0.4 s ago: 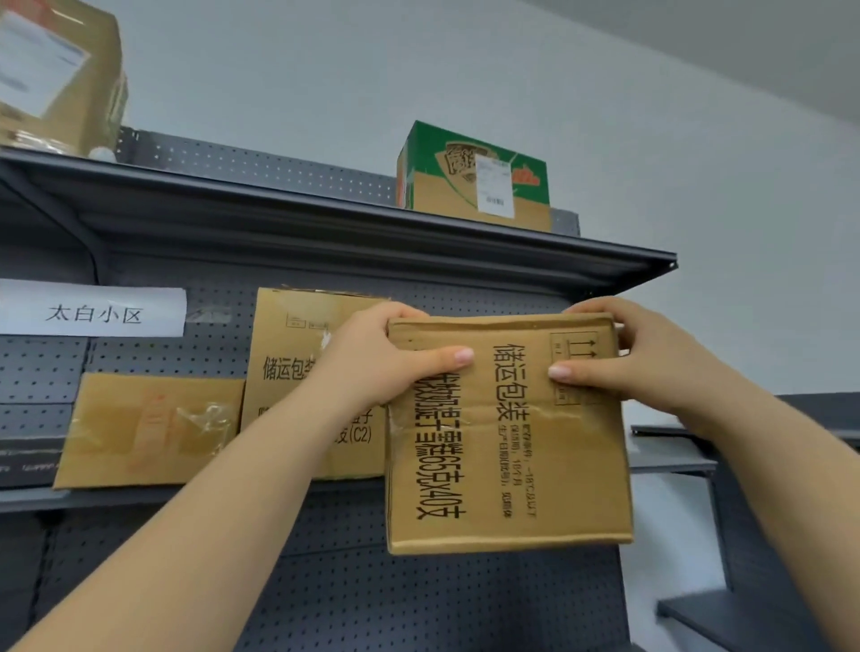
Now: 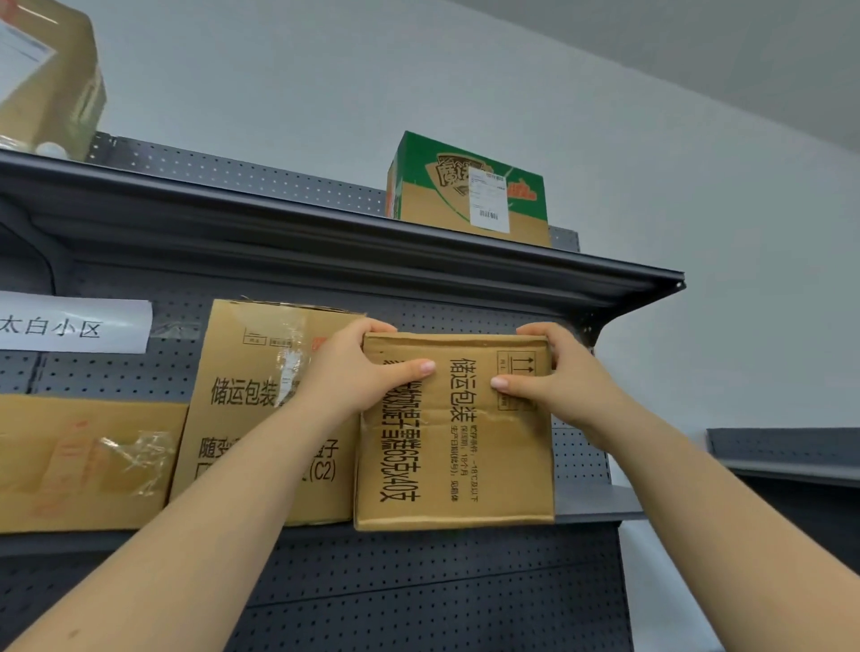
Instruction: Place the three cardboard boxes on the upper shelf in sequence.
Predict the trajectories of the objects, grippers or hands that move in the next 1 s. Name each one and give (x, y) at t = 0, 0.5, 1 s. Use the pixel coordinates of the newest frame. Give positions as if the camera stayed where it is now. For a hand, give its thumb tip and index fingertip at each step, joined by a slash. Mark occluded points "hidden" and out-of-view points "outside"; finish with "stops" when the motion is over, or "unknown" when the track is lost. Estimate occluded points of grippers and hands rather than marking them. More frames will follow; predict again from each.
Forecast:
small brown cardboard box with sideways black print: (456, 432) (440, 437) (438, 443)
left hand: (433, 363)/(398, 327) (424, 385)/(395, 348) (419, 398)/(406, 363)
right hand: (489, 379)/(514, 329) (473, 399)/(492, 363) (464, 417)/(498, 375)

